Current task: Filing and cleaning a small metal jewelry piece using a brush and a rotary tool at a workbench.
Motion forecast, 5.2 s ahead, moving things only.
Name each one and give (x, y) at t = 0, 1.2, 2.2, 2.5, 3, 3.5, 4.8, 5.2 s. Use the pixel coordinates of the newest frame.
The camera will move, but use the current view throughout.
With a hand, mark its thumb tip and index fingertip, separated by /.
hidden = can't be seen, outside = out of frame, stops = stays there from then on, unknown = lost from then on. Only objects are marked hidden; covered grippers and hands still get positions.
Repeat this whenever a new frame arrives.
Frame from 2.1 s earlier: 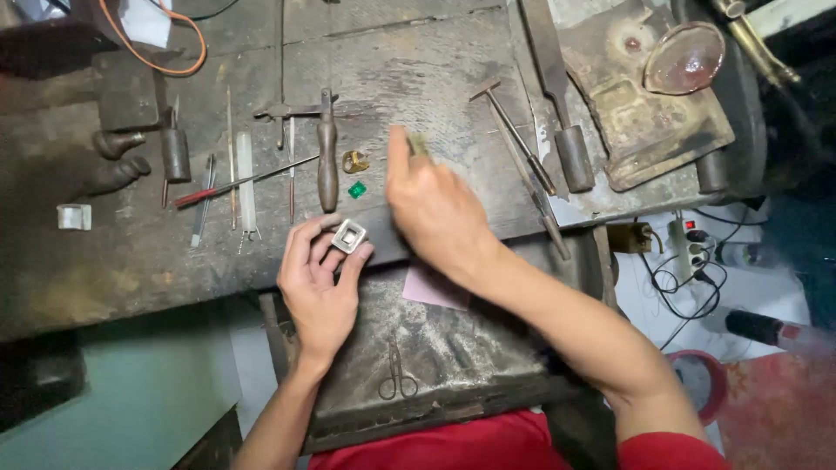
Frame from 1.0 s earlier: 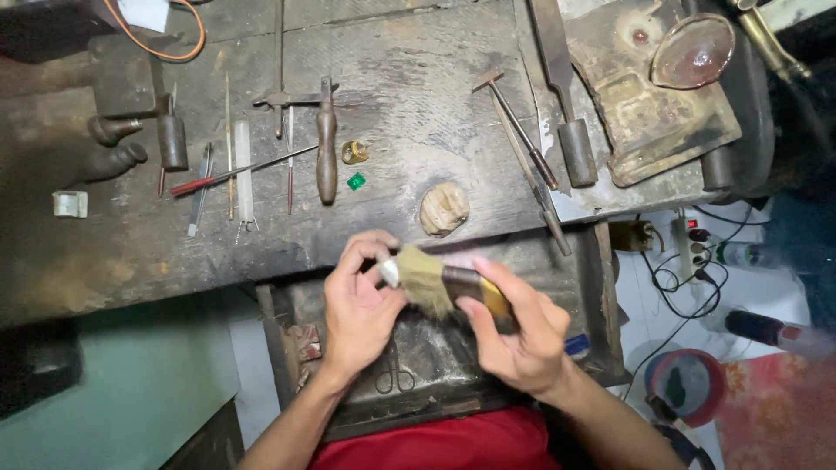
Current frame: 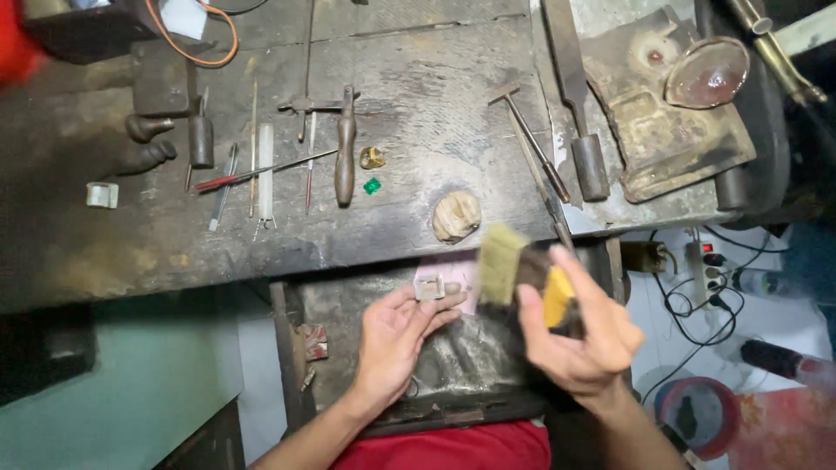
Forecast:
silver ring with square setting: (428, 287) (411, 209) stops
yellow-handled paintbrush: (525, 274) (490, 132) stops
silver rotary tool handpiece: hidden hidden hidden hidden hidden hidden (526, 217) (484, 179)
left hand: (435, 303)/(444, 292) (512, 326)/(498, 286) (447, 260)/(495, 251) (430, 328)/(459, 323) (460, 339)/(464, 313) (458, 345)/(463, 326) (488, 229)/(492, 196) (446, 180)/(428, 170)
right hand: (532, 287)/(562, 258) (477, 292)/(442, 330) (470, 453)/(445, 372) (591, 257)/(581, 211) outside (802, 231)/(810, 259) (610, 251)/(627, 212) outside

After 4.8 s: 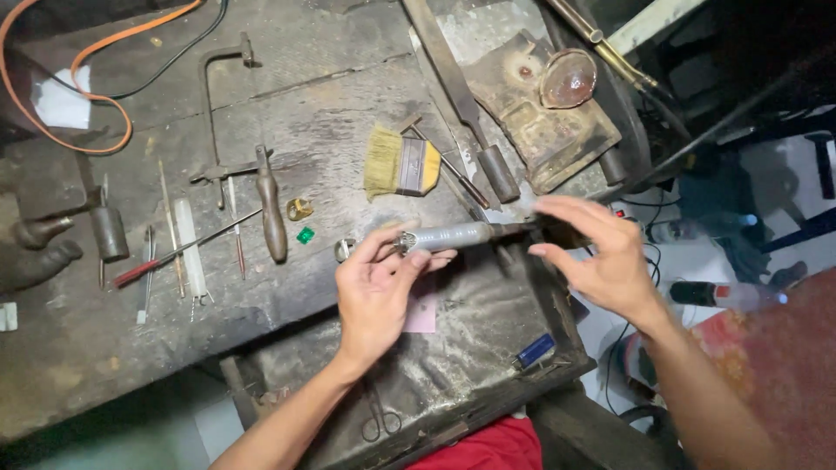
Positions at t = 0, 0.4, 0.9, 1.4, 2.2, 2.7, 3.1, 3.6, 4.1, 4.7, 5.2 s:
silver rotary tool handpiece: (451, 236) (405, 212) (409, 212) (413, 220) (382, 244) (372, 245) (359, 263) (395, 307) (402, 306) (407, 314) (400, 318)
hinged metal tin of bits: (50, 176) (50, 176) (50, 176) (50, 176) (50, 176) (50, 176) (50, 176) (59, 169) outside (307, 285) (291, 286)
red-handled needle file: (188, 245) (188, 245) (188, 245) (188, 245) (188, 245) (188, 245) (188, 245) (188, 245) (188, 245) (188, 245) (161, 261)
translucent white plastic tube: (189, 248) (189, 248) (189, 248) (189, 248) (189, 248) (189, 248) (189, 248) (189, 248) (189, 248) (189, 248) (187, 220)
left hand: (420, 256)/(416, 225) (370, 221)/(351, 216) (350, 222)/(351, 234) (364, 237)/(356, 224) (383, 254)/(379, 238) (376, 255)/(368, 238) (355, 277)/(323, 220) (107, 174)/outside (58, 212)/outside (341, 301)/(281, 291) (285, 203)/(231, 203)
right hand: (531, 246)/(534, 210) outside unknown

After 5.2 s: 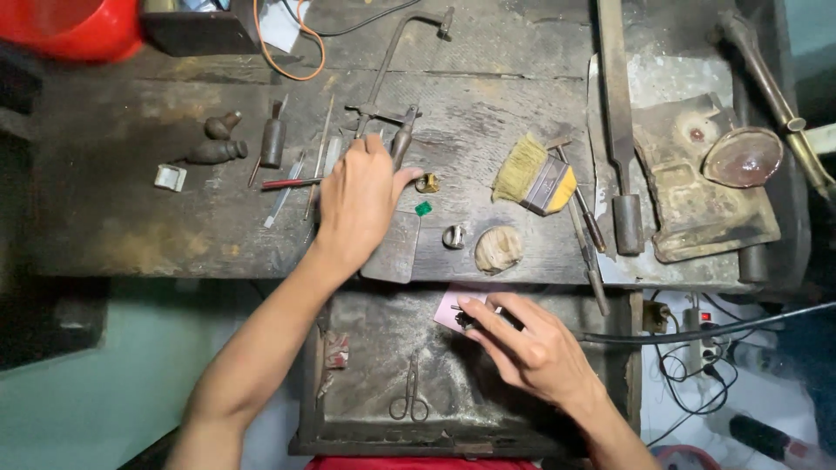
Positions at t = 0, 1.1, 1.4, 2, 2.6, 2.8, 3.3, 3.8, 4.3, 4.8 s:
yellow-handled paintbrush: (534, 178) (534, 178) (534, 178) (534, 178) (534, 178) (549, 189) (446, 79) (407, 78) stops
silver rotary tool handpiece: (486, 319) (479, 318) (482, 318) (485, 318) (483, 313) (483, 318) (487, 321) (493, 315) (483, 302) (476, 294)
hinged metal tin of bits: (392, 248) (385, 254) (393, 245) (393, 245) (393, 245) (393, 245) (393, 245) (393, 245) (393, 233) (382, 230)
jeweler's saw with wooden handle: (404, 131) (336, 161) (326, 146) (305, 105) (332, 153) stops
red-handled needle file: (300, 183) (322, 182) (271, 189) (292, 187) (313, 184) stops
thin red-tipped needle file: (368, 181) (368, 181) (373, 159) (369, 164) (363, 172) (363, 172) (363, 172) (363, 172) (363, 172) hidden
thin brass-colored rod: (319, 157) (313, 161) (321, 130) (322, 133) (324, 136) (324, 136) hidden hidden hidden hidden
left hand: (417, 173)/(374, 156) (398, 295)/(405, 222) (371, 206)/(372, 175) (380, 176)/(356, 157) (449, 218)/(457, 194) (511, 208)/(553, 157) (448, 98)/(423, 47) (384, 282)/(407, 223) (388, 272)/(413, 251) (397, 156)/(399, 130)
right hand: (475, 333)/(468, 304) (469, 332)/(460, 303) (474, 332)/(465, 302) (474, 332)/(467, 302) (476, 327)/(465, 297) (473, 329)/(461, 300) (474, 335)/(464, 303) (480, 329)/(474, 296) (468, 311)/(457, 282) (463, 305)/(453, 279)

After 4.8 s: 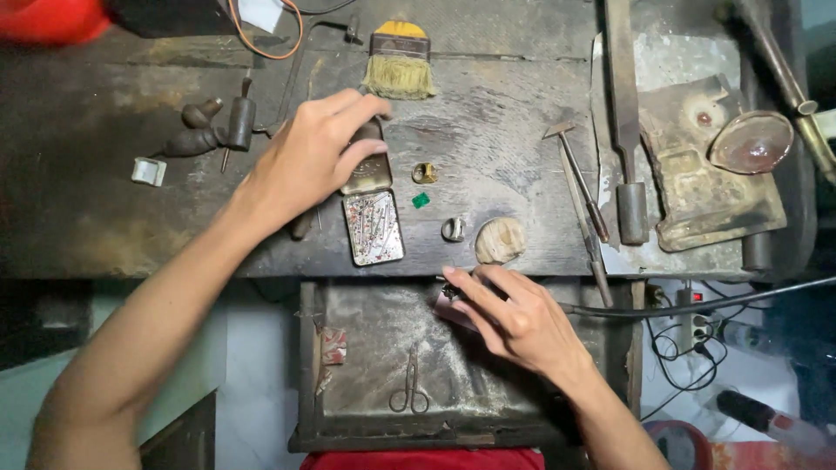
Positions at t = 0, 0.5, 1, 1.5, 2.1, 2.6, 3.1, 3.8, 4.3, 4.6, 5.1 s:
left hand: (387, 145)/(388, 117) (350, 215)/(347, 213) (334, 218)/(346, 200) (350, 217)/(358, 196) (359, 223)/(351, 210) (337, 225)/(349, 217) (341, 220)/(346, 219) (351, 234)/(341, 237) (369, 218)/(361, 220) (364, 225)/(375, 207) (358, 219)/(372, 220)
right hand: (459, 302)/(448, 275) (459, 303)/(449, 266) (463, 303)/(453, 270) (464, 303)/(455, 271) (463, 307)/(453, 275) (464, 308)/(451, 276) (463, 310)/(454, 277) (460, 312)/(450, 280) (461, 315)/(453, 282) (458, 304)/(449, 279) (452, 285)/(445, 256)

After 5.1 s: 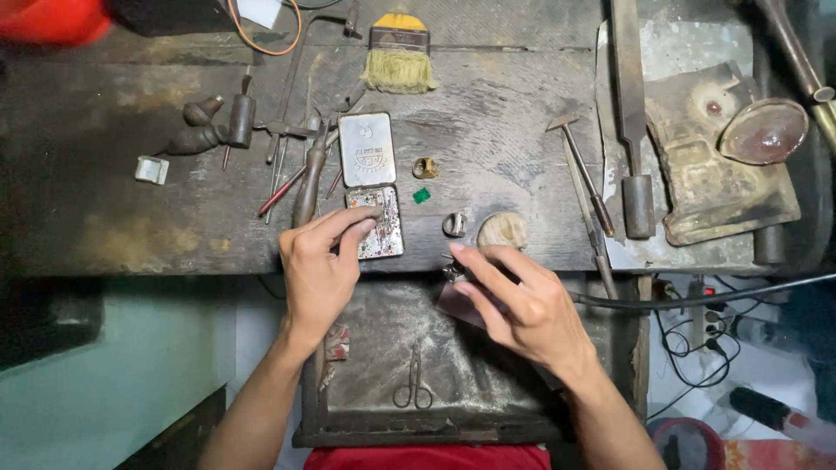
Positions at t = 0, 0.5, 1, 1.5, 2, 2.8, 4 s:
silver rotary tool handpiece: (470, 277) (465, 271) (469, 263) (473, 268) (516, 261) (525, 259) (523, 262)
T-shaped chuck key: hidden (446, 255) (482, 252) (471, 281) (489, 248) (478, 289) (475, 260)
left hand: (363, 216)/(378, 217) (423, 275)/(415, 283) (432, 264)/(425, 263) (438, 267)/(429, 272) (453, 269)/(448, 263) (457, 268)/(453, 258) (470, 278)/(459, 258)
right hand: (458, 282)/(450, 253) (464, 282)/(461, 243) (468, 296)/(472, 273) (502, 293)/(480, 263) (509, 298)/(472, 254) (508, 297)/(478, 262) (509, 293)/(479, 267)

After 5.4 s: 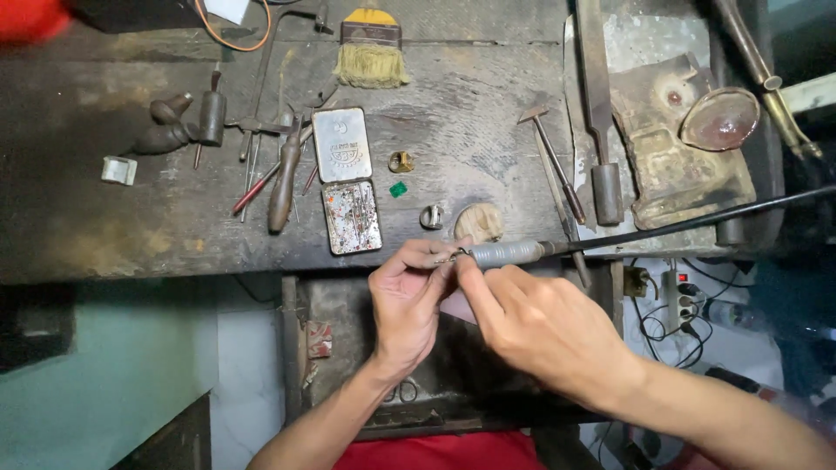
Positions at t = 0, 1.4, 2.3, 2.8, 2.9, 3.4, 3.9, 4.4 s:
silver rotary tool handpiece: (504, 253) (509, 254) (527, 260) (528, 255) (527, 256) (501, 256) (502, 183) (493, 176)
T-shaped chuck key: (458, 255) (471, 265) (498, 274) (497, 268) (496, 268) (448, 93) stops
left hand: (450, 265)/(439, 270) (462, 269)/(450, 267) (482, 274)/(470, 282) (482, 267)/(469, 278) (482, 268)/(470, 277) (468, 258)/(460, 262) (356, 127)/(367, 121) (338, 119)/(360, 87)
right hand: (497, 289)/(468, 260) (489, 288)/(482, 266) (514, 294)/(512, 276) (515, 273)/(503, 275) (514, 275)/(504, 274) (505, 164)/(504, 126) (505, 199)/(513, 176) (504, 190)/(510, 167)

